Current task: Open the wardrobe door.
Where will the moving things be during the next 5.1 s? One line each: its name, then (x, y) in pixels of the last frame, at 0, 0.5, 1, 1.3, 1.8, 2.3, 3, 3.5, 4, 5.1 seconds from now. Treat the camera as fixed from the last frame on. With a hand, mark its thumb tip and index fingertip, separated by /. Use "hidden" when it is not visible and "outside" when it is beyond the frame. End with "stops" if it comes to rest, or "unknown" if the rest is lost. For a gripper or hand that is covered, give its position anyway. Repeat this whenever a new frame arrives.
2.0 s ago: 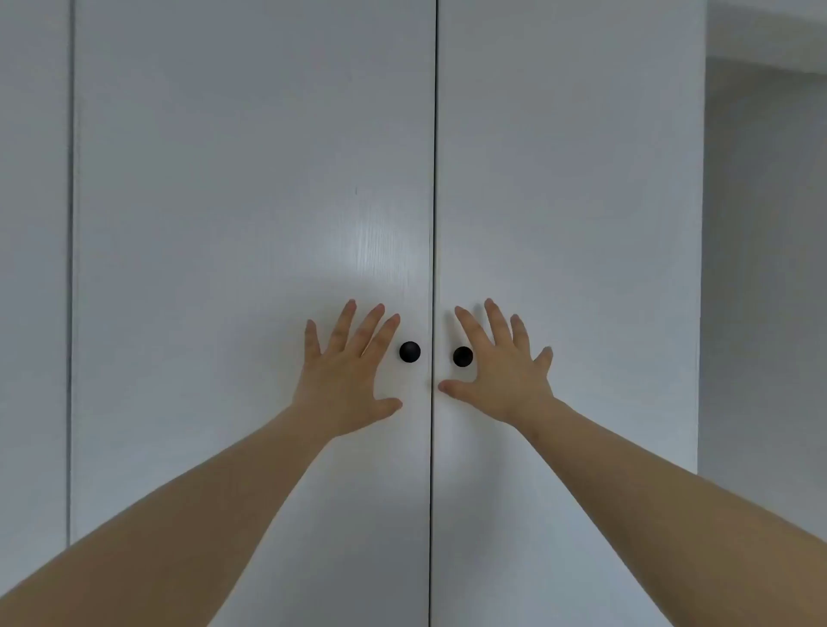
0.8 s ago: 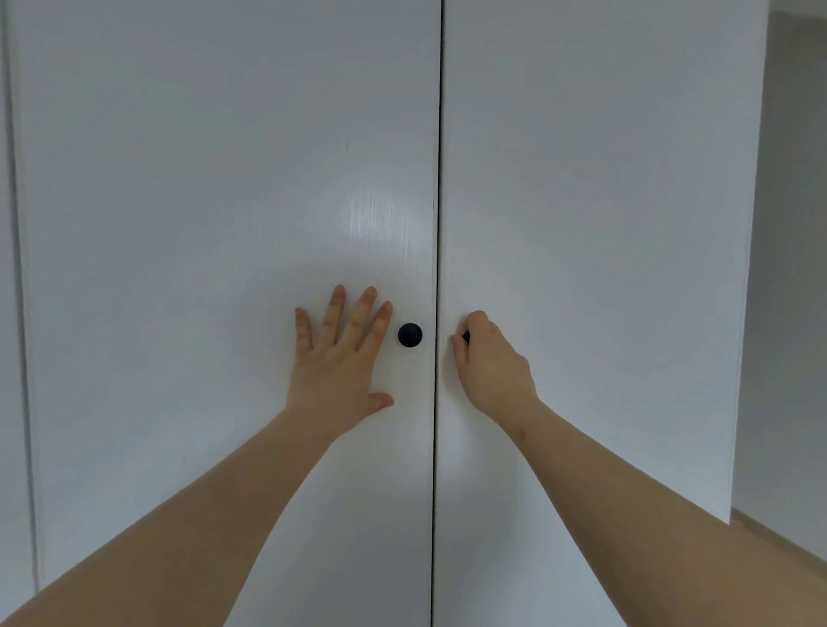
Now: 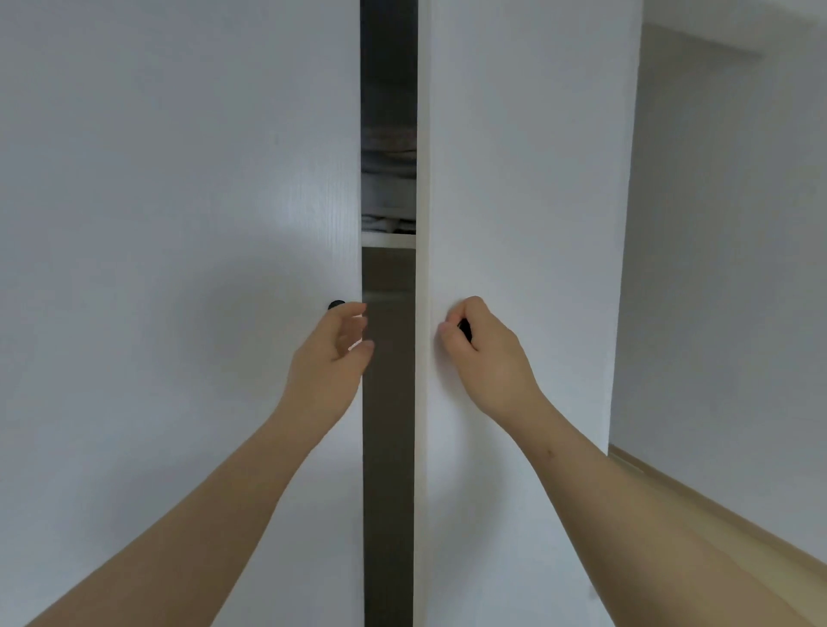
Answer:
white wardrobe door with black knob: (523, 313) (654, 332) (791, 334) outside (652, 295) stops
white wardrobe door with black knob: (181, 313) (181, 313) (181, 313) (181, 313) (181, 313) (181, 313) (181, 313) (166, 284) (153, 308) outside
left hand: (367, 336)/(371, 301) (536, 340)/(562, 321) (782, 353)/outside outside outside (553, 353)/(574, 341) (324, 307)/(323, 282) (331, 301)/(335, 304) (310, 313)/(323, 315) unknown
right hand: (448, 320)/(450, 333) (651, 340)/(662, 366) outside outside outside (611, 371)/(606, 372) (420, 340)/(409, 345) (428, 350)/(415, 352) (398, 364)/(385, 371) unknown

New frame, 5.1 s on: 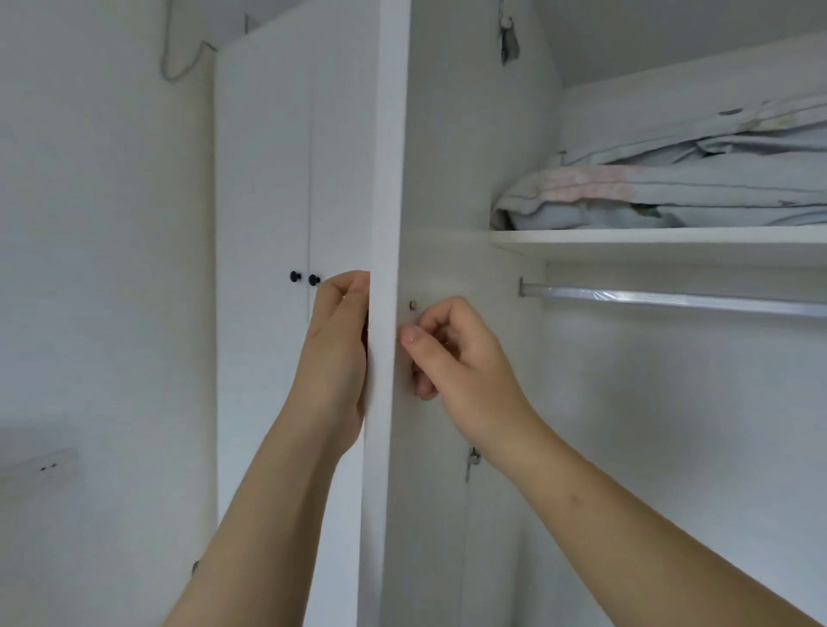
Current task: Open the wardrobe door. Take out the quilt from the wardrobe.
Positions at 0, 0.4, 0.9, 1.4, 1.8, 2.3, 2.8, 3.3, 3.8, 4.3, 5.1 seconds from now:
white wardrobe door with black knob: (433, 284) (387, 308) stops
floral pillow with blue checked filling: (737, 136) (737, 136) (737, 136) (737, 136) (737, 136) (737, 136) (737, 136) (737, 136) (737, 136) outside (814, 120)
left hand: (368, 280)/(390, 281) (263, 291)/(306, 296) (260, 299)/(256, 282) (463, 292)/(481, 281) (663, 299)/(691, 286) (758, 212)/(770, 206) (754, 144)/(763, 141) (785, 157)/(760, 137) (775, 128)/(778, 89) (720, 140)/(726, 133) (770, 133)/(757, 135)
right hand: (394, 322)/(416, 343) (292, 340)/(302, 344) (300, 329)/(308, 328) (479, 305)/(480, 306) (723, 319)/(726, 326) (826, 239)/outside outside outside outside (822, 150)/(820, 142) outside

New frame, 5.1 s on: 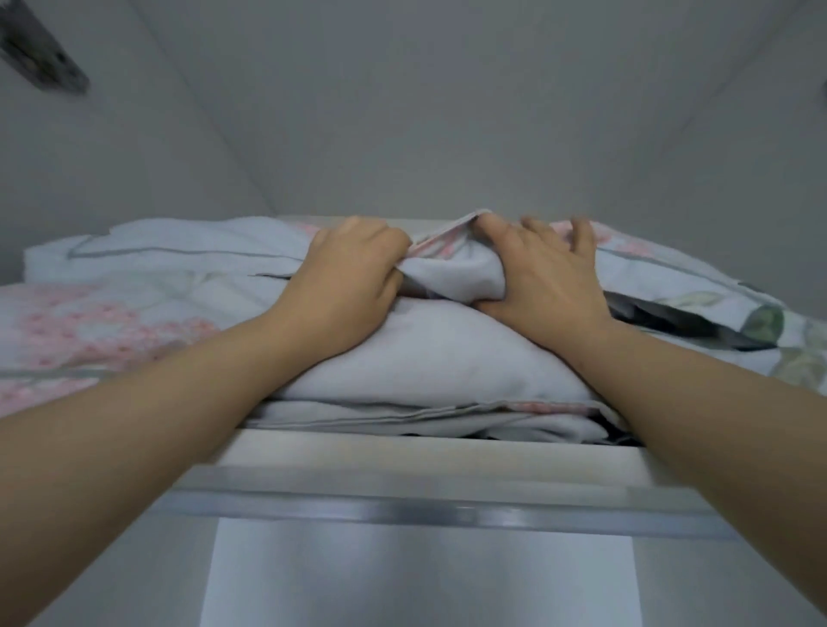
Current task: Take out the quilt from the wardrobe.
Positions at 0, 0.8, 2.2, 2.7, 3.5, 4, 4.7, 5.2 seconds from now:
floral pillow with blue checked filling: (446, 259) (436, 211) (494, 154) (524, 109) (550, 198) hidden hidden hidden
left hand: (395, 264)/(390, 269) (409, 342)/(390, 211) (329, 282)/(363, 201) (441, 254)/(536, 164) (393, 323)/(394, 278) outside unknown
right hand: (472, 297)/(480, 217) (603, 243)/(603, 213) (591, 206)/(605, 217) (494, 215)/(487, 192) (576, 253)/(605, 258) outside unknown

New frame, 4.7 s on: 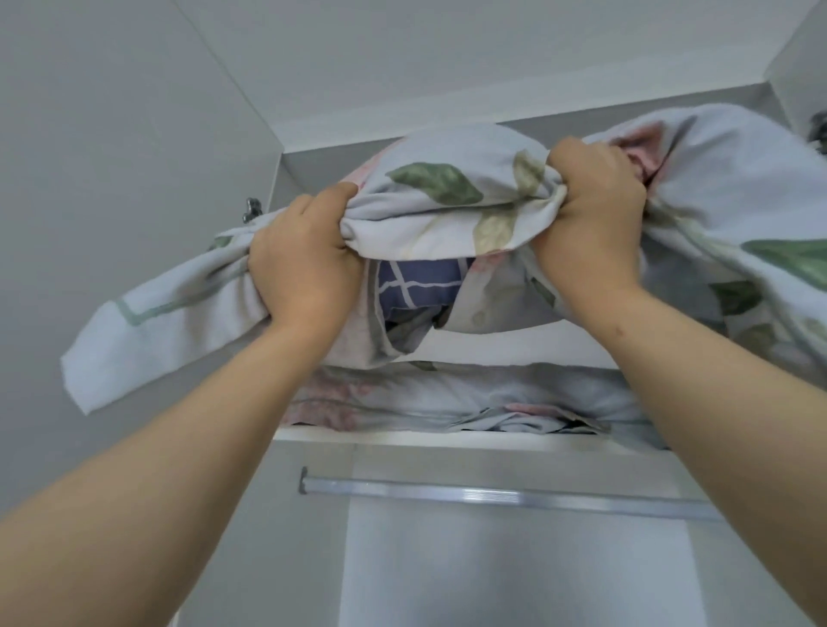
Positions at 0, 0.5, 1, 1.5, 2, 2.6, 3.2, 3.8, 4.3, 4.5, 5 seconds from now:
floral pillow with blue checked filling: (459, 233) (576, 326) (590, 458) outside outside hidden hidden hidden hidden hidden hidden
left hand: (347, 212)/(352, 184) (399, 350)/(406, 350) (411, 585)/(433, 531) outside unknown
right hand: (544, 203)/(545, 193) (665, 319)/(711, 330) (690, 537)/(680, 523) outside outside unknown

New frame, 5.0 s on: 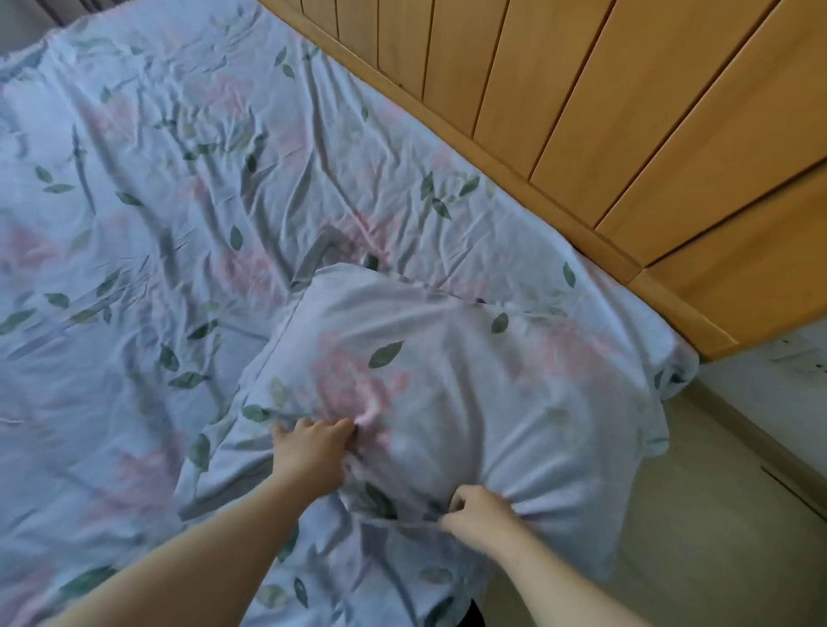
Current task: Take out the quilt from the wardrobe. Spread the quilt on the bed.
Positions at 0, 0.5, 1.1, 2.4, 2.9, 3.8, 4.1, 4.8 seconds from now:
floral pillow with blue checked filling: (439, 407) (433, 410) (439, 394) (466, 251) (474, 254) (476, 285) (476, 286) (433, 315)
left hand: (333, 453)/(353, 428) (404, 405)/(398, 358) (390, 336)/(388, 347) (425, 255)/(376, 261) (443, 290)/(433, 329) (484, 443)/(475, 447) (453, 431)/(452, 440) outside
right hand: (446, 517)/(456, 520) (457, 430)/(487, 379) (481, 374)/(484, 387) (506, 273)/(549, 273) (549, 297)/(585, 312) (590, 412)/(609, 413) (569, 434)/(573, 435) outside

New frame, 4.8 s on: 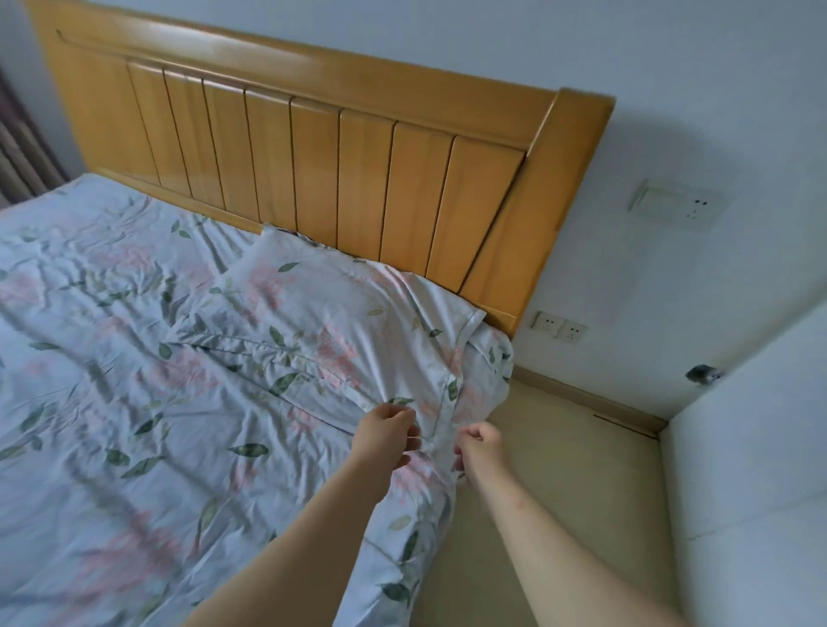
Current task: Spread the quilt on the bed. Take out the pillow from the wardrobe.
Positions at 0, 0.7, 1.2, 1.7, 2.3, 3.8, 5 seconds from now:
left hand: (408, 414)/(414, 417) outside unknown
right hand: (456, 440)/(453, 444) outside unknown

